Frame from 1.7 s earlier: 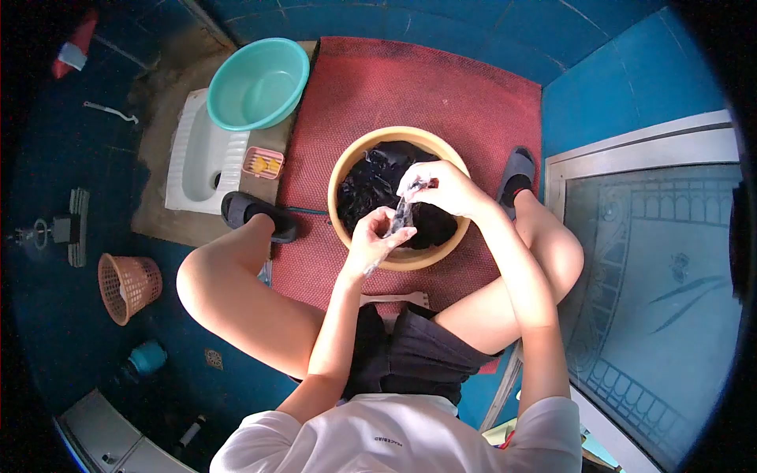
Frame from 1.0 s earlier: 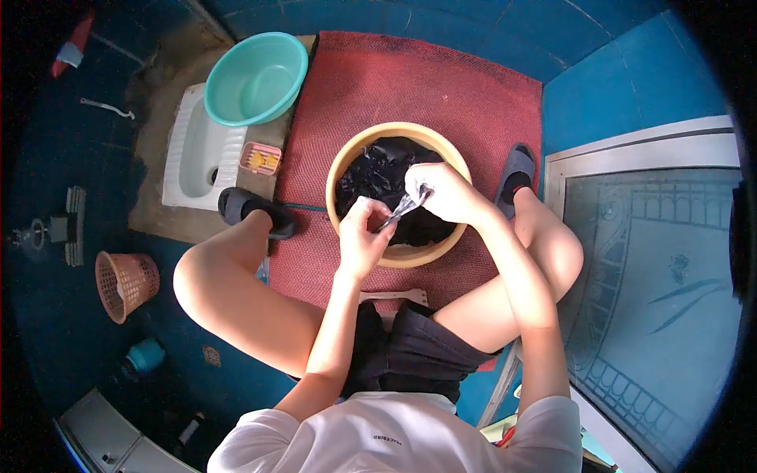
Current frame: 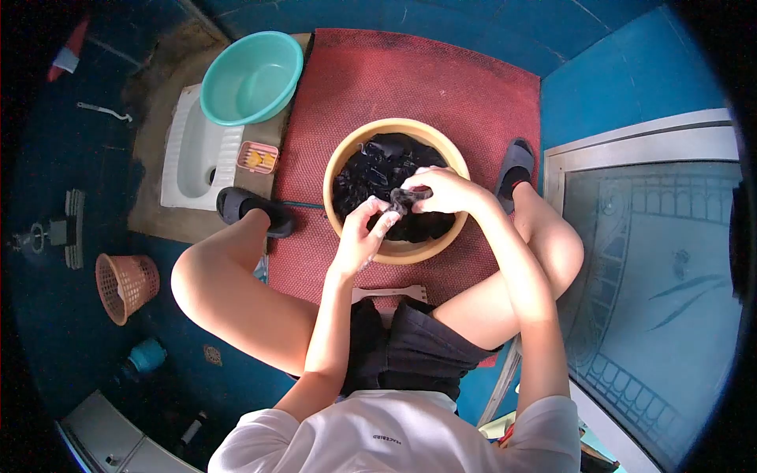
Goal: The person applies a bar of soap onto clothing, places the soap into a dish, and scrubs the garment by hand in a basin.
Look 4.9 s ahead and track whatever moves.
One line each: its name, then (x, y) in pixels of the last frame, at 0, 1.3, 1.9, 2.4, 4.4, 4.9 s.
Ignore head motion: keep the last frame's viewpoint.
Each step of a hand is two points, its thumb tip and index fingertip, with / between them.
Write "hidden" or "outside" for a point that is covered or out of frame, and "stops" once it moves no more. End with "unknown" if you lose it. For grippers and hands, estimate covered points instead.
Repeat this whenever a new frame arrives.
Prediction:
soapy dark sock: (403, 199) (383, 210) (386, 218) (388, 218) (381, 219) (377, 220)
left hand: (395, 217)/(391, 218) (374, 224)/(362, 218) (381, 228)/(374, 223) (388, 225)/(385, 225) (360, 215)/(368, 204) (364, 210)/(380, 207)
right hand: (421, 204)/(406, 191) (398, 196)/(415, 192) (399, 203)/(401, 204) (398, 201)/(402, 205) (346, 239)/(359, 236) (351, 222)/(364, 223)

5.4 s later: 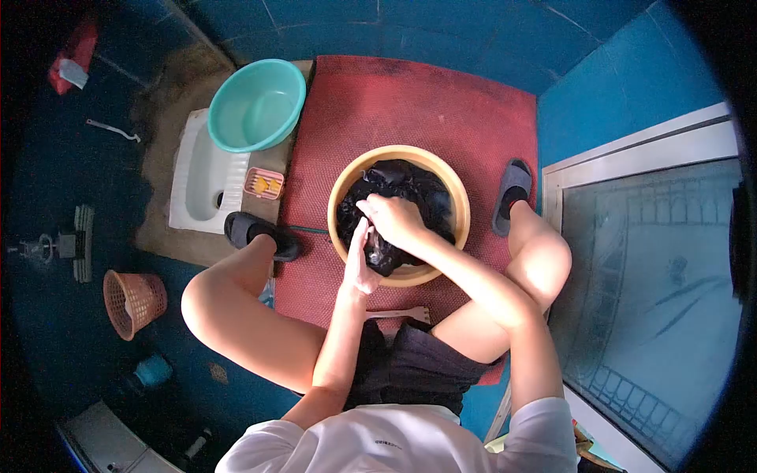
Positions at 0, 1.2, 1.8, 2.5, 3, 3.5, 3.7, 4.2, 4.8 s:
soapy dark sock: (378, 247) (375, 239) (384, 256) (380, 242) (377, 244) (377, 246) (385, 240) (383, 240) (383, 264)
left hand: (370, 225)/(383, 219) (342, 222)/(353, 221) (372, 231)/(380, 234) (367, 241)/(378, 230) (364, 244)/(380, 237) (371, 238)/(382, 233) (372, 239)/(380, 232) (365, 239)/(380, 236) (367, 234)/(381, 235)
right hand: (362, 206)/(374, 214) (383, 210)/(382, 214) (357, 236)/(370, 237) (357, 247)/(368, 250) (353, 254)/(366, 258) (356, 249)/(367, 252) (357, 244)/(370, 250) (354, 253)/(366, 257) (362, 238)/(376, 244)

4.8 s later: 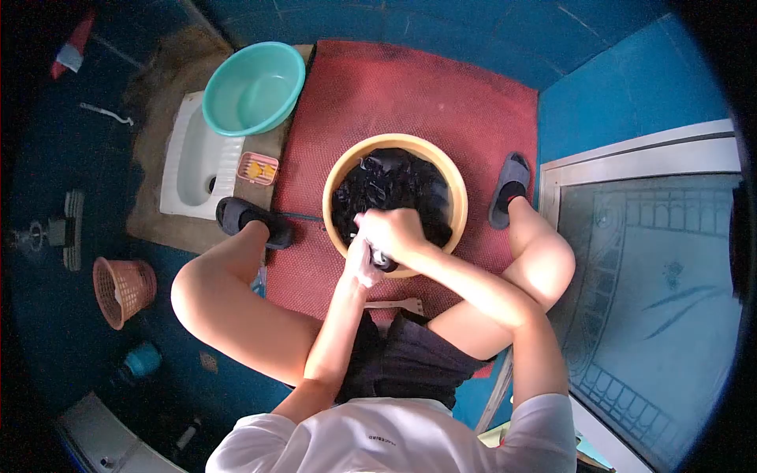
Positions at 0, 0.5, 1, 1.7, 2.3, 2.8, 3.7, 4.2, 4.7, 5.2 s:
soapy dark sock: (381, 254) (376, 230) (376, 189) (369, 206) (376, 221) (376, 207) (376, 244) (367, 246) stops
left hand: (365, 223)/(379, 224) (320, 209)/(333, 216) (328, 209)/(333, 202) (364, 215)/(363, 205) (357, 227)/(364, 207) (341, 216)/(348, 202) (349, 214)/(364, 214) (344, 219)/(362, 231) (345, 223)/(357, 212) (351, 221)/(364, 220)
right hand: (360, 227)/(374, 233) (420, 225)/(420, 215) (425, 191)/(426, 185) (402, 198)/(392, 181) (405, 208)/(391, 217) (410, 183)/(398, 190) (358, 214)/(367, 200) (357, 234)/(369, 225) (349, 228)/(353, 214) (347, 240)/(354, 228)

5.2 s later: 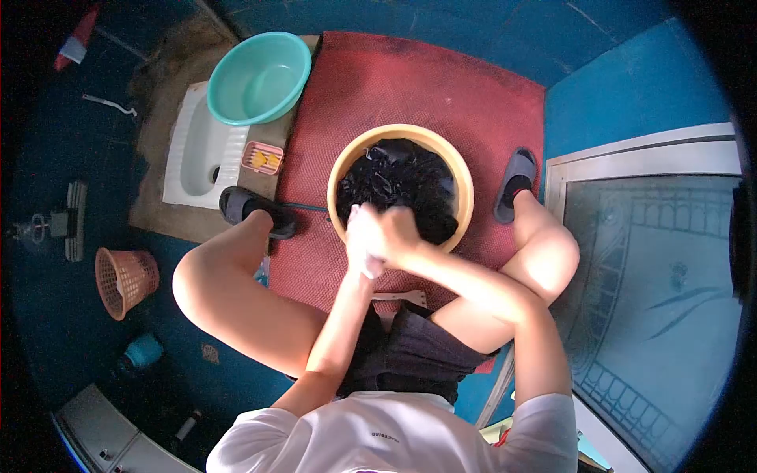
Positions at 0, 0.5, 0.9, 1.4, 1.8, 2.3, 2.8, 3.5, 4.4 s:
soapy dark sock: (373, 239) (372, 238) (362, 218) (379, 192) (377, 197) (374, 200) (381, 201) (378, 224) (374, 230)
left hand: (357, 211)/(370, 210) (359, 210)/(374, 217) (323, 200)/(343, 214) (362, 203)/(366, 188) (377, 211)/(367, 195) (375, 207)/(370, 196) (375, 206)/(379, 203) (368, 209)/(377, 210) (352, 198)/(366, 224)
right hand: (353, 230)/(360, 217) (362, 218)/(368, 208) (389, 202)/(383, 205) (396, 186)/(386, 184) (393, 188)/(385, 182) (385, 210)/(384, 196) (391, 196)/(390, 195) (379, 201)/(383, 207) (401, 176)/(392, 162)

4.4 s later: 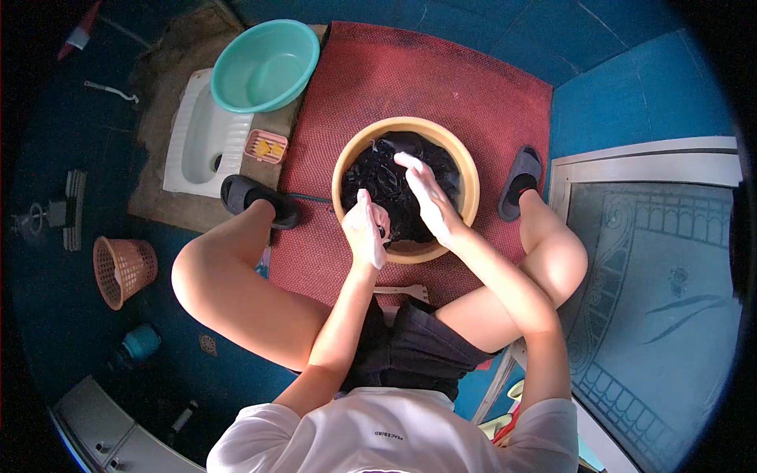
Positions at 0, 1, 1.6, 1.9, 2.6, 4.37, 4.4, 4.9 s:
soapy dark sock: (382, 225) (422, 187) (415, 189) (389, 185) (373, 221) (375, 227) (383, 240) (376, 225)
left hand: (361, 191)/(374, 219) (371, 196)/(388, 175) (414, 208)/(411, 190) (386, 199)/(391, 199) (353, 197)/(371, 202) (361, 201)/(376, 204) (364, 199)/(380, 199) (364, 203)/(376, 205)
right hand: (413, 171)/(402, 155) (428, 152)/(421, 171) (422, 163)/(415, 167) (395, 192)/(391, 173) (377, 215)/(383, 220) (368, 224)/(381, 233) (372, 210)/(384, 219) (373, 225)/(381, 226)

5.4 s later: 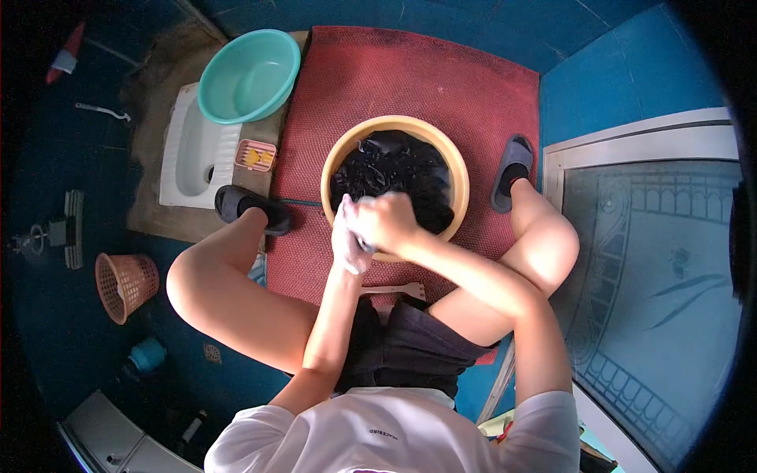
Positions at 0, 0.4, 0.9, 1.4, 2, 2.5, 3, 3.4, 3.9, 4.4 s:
soapy dark sock: (362, 238) (364, 233) (363, 229) (361, 231) (386, 197) (386, 196) (387, 195) (399, 201) (395, 180) (392, 176)
left hand: (340, 202)/(352, 202) (340, 197)/(354, 199) (343, 197)/(356, 198) (355, 196)/(363, 213) (370, 188)/(373, 182) (383, 193)/(380, 197) (373, 191)/(376, 193) (375, 200)/(371, 198) (385, 175)/(382, 170) (387, 168)/(382, 169)
right hand: (350, 211)/(362, 216) (353, 204)/(365, 214) (348, 211)/(362, 217) (351, 205)/(365, 212) (394, 187)/(394, 186) (390, 180)/(403, 183) (393, 181)/(400, 180) (404, 180)/(413, 178) (403, 172)/(411, 182) (398, 164)/(402, 159)

